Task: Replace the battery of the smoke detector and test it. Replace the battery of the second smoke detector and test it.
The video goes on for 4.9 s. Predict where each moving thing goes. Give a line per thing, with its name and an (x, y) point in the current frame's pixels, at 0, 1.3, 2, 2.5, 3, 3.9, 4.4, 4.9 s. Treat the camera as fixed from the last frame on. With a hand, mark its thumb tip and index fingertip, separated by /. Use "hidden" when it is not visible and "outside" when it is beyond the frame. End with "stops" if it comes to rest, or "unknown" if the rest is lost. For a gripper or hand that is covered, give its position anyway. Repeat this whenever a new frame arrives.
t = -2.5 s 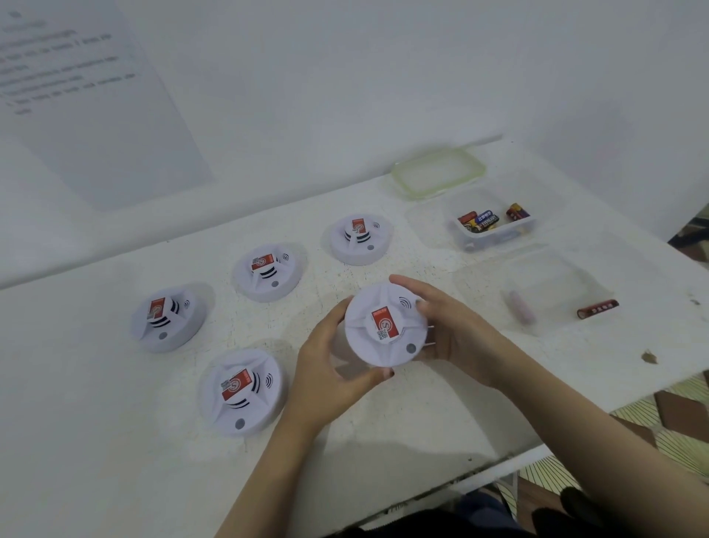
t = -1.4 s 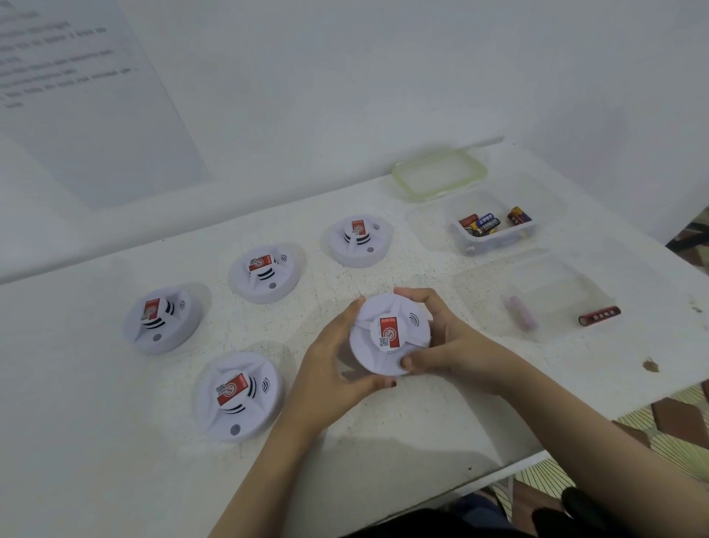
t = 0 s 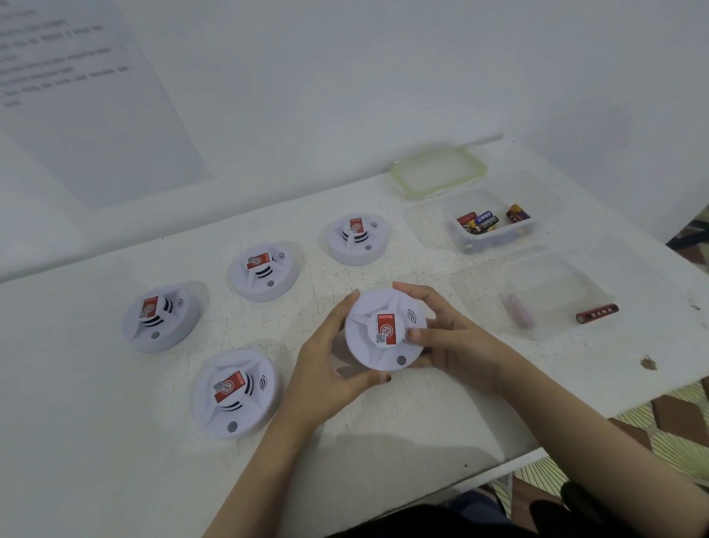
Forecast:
white round smoke detector: (384, 329) (378, 333) (378, 335) (371, 332) (368, 334) (367, 352) (336, 379) (336, 379)
white round smoke detector: (236, 393) (236, 393) (236, 393) (236, 393) (236, 393) (236, 393) (236, 397) (267, 352)
left hand: (392, 367)/(363, 295) (385, 368)/(358, 299) (386, 368)/(357, 300) (381, 366)/(348, 297) (380, 365)/(345, 301) (373, 371)/(333, 310) (256, 436)/(210, 351) (291, 412)/(231, 322)
right hand: (401, 337)/(388, 291) (411, 347)/(390, 291) (412, 346)/(396, 297) (406, 338)/(392, 292) (403, 334)/(395, 302) (402, 336)/(397, 305) (294, 397)/(280, 351) (267, 374)/(259, 307)

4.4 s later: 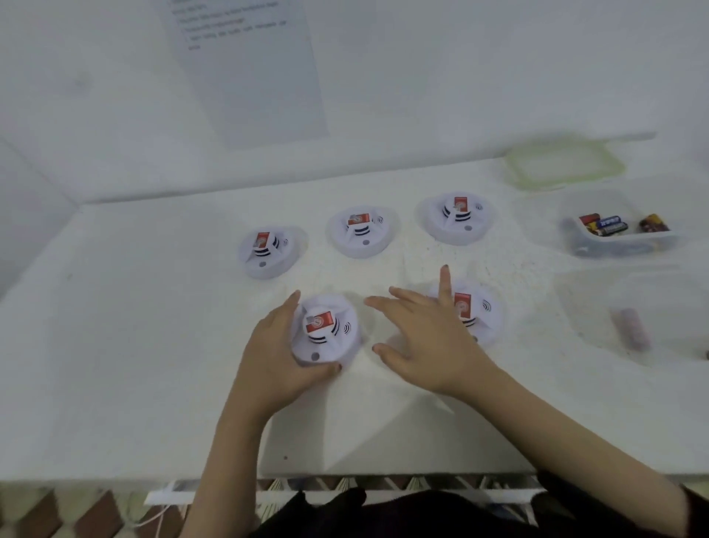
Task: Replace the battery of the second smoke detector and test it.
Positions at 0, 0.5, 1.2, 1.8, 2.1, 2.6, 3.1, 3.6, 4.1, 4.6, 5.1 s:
white round smoke detector: (325, 331) (370, 294) (398, 304) (408, 311) (402, 318) (395, 337) (371, 347) (343, 361) (293, 336) (395, 298) (503, 269)
white plastic mounting plate: hidden hidden (407, 300) (408, 305) (401, 311) (395, 332) (373, 345) (373, 330) (379, 371) (388, 371) (388, 371)
blue and yellow AA battery: hidden hidden hidden hidden hidden hidden hidden (373, 374) (319, 330) (427, 292) (543, 262)
blue and yellow AA battery: hidden hidden hidden hidden hidden hidden hidden (359, 373) (307, 331) (414, 293) (525, 264)
left hand: (340, 366)/(309, 286) (383, 350)/(341, 261) (407, 355)/(377, 266) (424, 370)/(381, 267) (423, 377)/(382, 275) (424, 381)/(389, 287) (396, 395)/(361, 307) (381, 396)/(333, 322) (334, 367)/(273, 305) (438, 337)/(362, 260) (544, 311)/(470, 218)
right hand: (376, 345)/(368, 302) (378, 307)/(368, 254) (412, 307)/(411, 259) (408, 346)/(399, 277) (399, 355)/(386, 282) (397, 373)/(369, 303) (389, 379)/(366, 313) (388, 370)/(374, 308) (384, 379)/(368, 336) (434, 303)/(417, 270) (522, 279)/(535, 244)

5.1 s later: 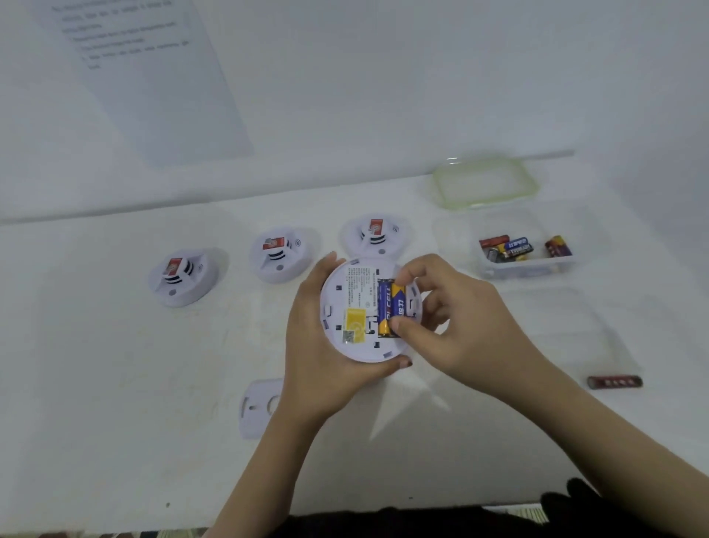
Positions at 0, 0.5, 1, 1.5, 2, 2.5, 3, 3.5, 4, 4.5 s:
white round smoke detector: (371, 310) (442, 287) (499, 284) (537, 279) (550, 282) (557, 282) (538, 277) (541, 278) (542, 275) (522, 272)
blue and yellow AA battery: (398, 307) (461, 283) (546, 286) (536, 351) stops
blue and yellow AA battery: (384, 307) (451, 286) (500, 284) (537, 281) (553, 284) (554, 288) (562, 279) (634, 353) stops
left hand: (410, 352)/(341, 258) (484, 331)/(419, 240) (543, 338)/(481, 240) (566, 325)/(520, 232) (581, 323)/(536, 237) (595, 322)/(560, 238) (569, 325)/(538, 239) (571, 328)/(529, 231) (568, 323)/(509, 227) (550, 318)/(507, 231)
right hand: (390, 319)/(398, 286) (469, 291)/(487, 251) (577, 279)/(591, 268) (585, 303)/(582, 233) (580, 310)/(568, 250) (584, 317)/(555, 257) (606, 285)/(576, 266) (633, 294)/(594, 294) (582, 260)/(558, 231) (549, 228)/(529, 227)

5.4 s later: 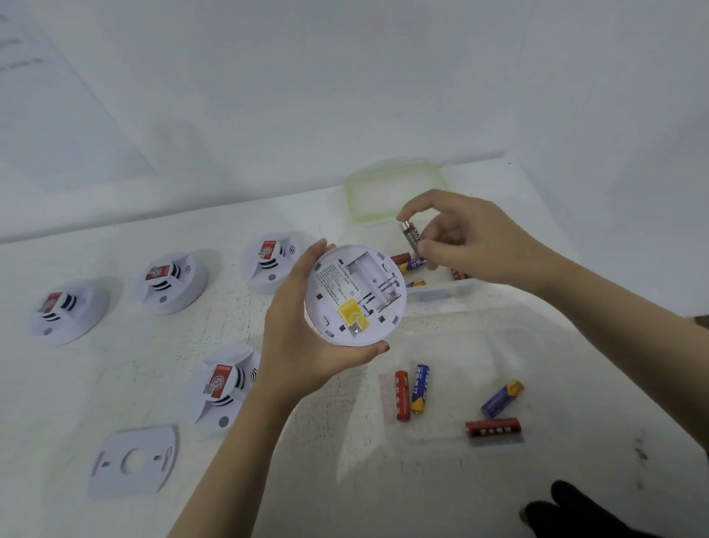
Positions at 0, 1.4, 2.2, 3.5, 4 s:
white round smoke detector: (356, 295) (367, 312) (335, 285) (332, 299) (334, 313)
black Eveready AA battery: (413, 237) (383, 284) (355, 266) (351, 275) (353, 281)
black Eveready AA battery: hidden hidden (390, 279) (353, 297) (357, 300)
left hand: (388, 340)/(330, 243) (402, 350)/(343, 259) (372, 318)/(308, 246) (372, 336)/(306, 252) (381, 357)/(307, 264)
right hand: (421, 247)/(402, 222) (393, 292)/(372, 269) (399, 272)/(380, 269) (369, 304)/(354, 296) (364, 309)/(355, 281)

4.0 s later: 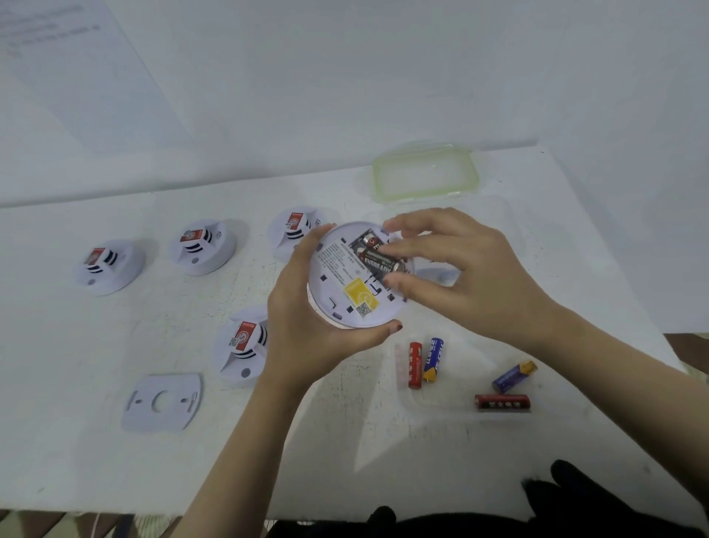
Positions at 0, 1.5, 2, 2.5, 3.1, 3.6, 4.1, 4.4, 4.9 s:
white round smoke detector: (358, 274) (193, 321) (88, 334) (52, 346) (32, 357) (75, 369) (58, 367) (73, 364) (64, 365)
white plastic mounting plate: (162, 403) (162, 403) (162, 403) (162, 403) (162, 403) (153, 399) (71, 361) (65, 361) (57, 364)
black Eveready AA battery: (378, 245) (215, 297) (110, 307) (74, 319) (55, 341) (97, 354) hidden hidden hidden
black Eveready AA battery: (381, 262) (208, 315) (107, 324) (57, 335) (44, 348) (86, 361) hidden hidden hidden
left hand: (399, 319)/(336, 226) (234, 362)/(173, 273) (126, 376)/(70, 282) (79, 391)/(42, 297) (56, 400)/(31, 318) (83, 414)/(74, 337) (59, 417)/(48, 338) (72, 416)/(56, 338) (63, 418)/(53, 336)
right hand: (388, 269)/(380, 245) (218, 342)/(212, 313) (120, 344)/(108, 308) (69, 356)/(42, 323) (75, 381)/(76, 315) (105, 425)/(133, 381) (33, 399)/(46, 339) (47, 395)/(25, 342) (33, 398)/(24, 338)

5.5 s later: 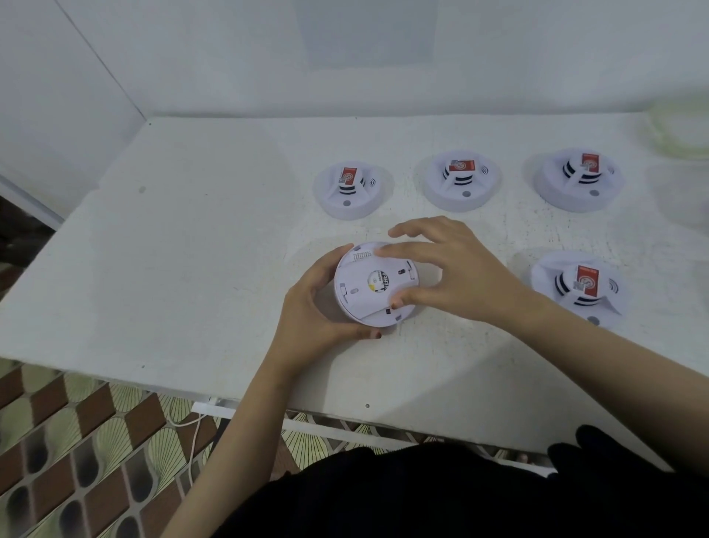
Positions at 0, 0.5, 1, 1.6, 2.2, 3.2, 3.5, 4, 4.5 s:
white round smoke detector: (376, 284) (375, 283) (377, 283) (377, 279) (382, 281) (385, 270) stops
left hand: (381, 336)/(356, 254) (389, 327)/(351, 251) (393, 325)/(354, 249) (394, 314)/(352, 244) (394, 318)/(356, 256) (398, 308)/(367, 241) (399, 309)/(366, 240) stops
right hand: (387, 297)/(376, 252) (383, 298)/(383, 252) (379, 296)/(395, 252) (350, 312)/(368, 219) (407, 275)/(371, 245) (386, 308)/(392, 228) stops

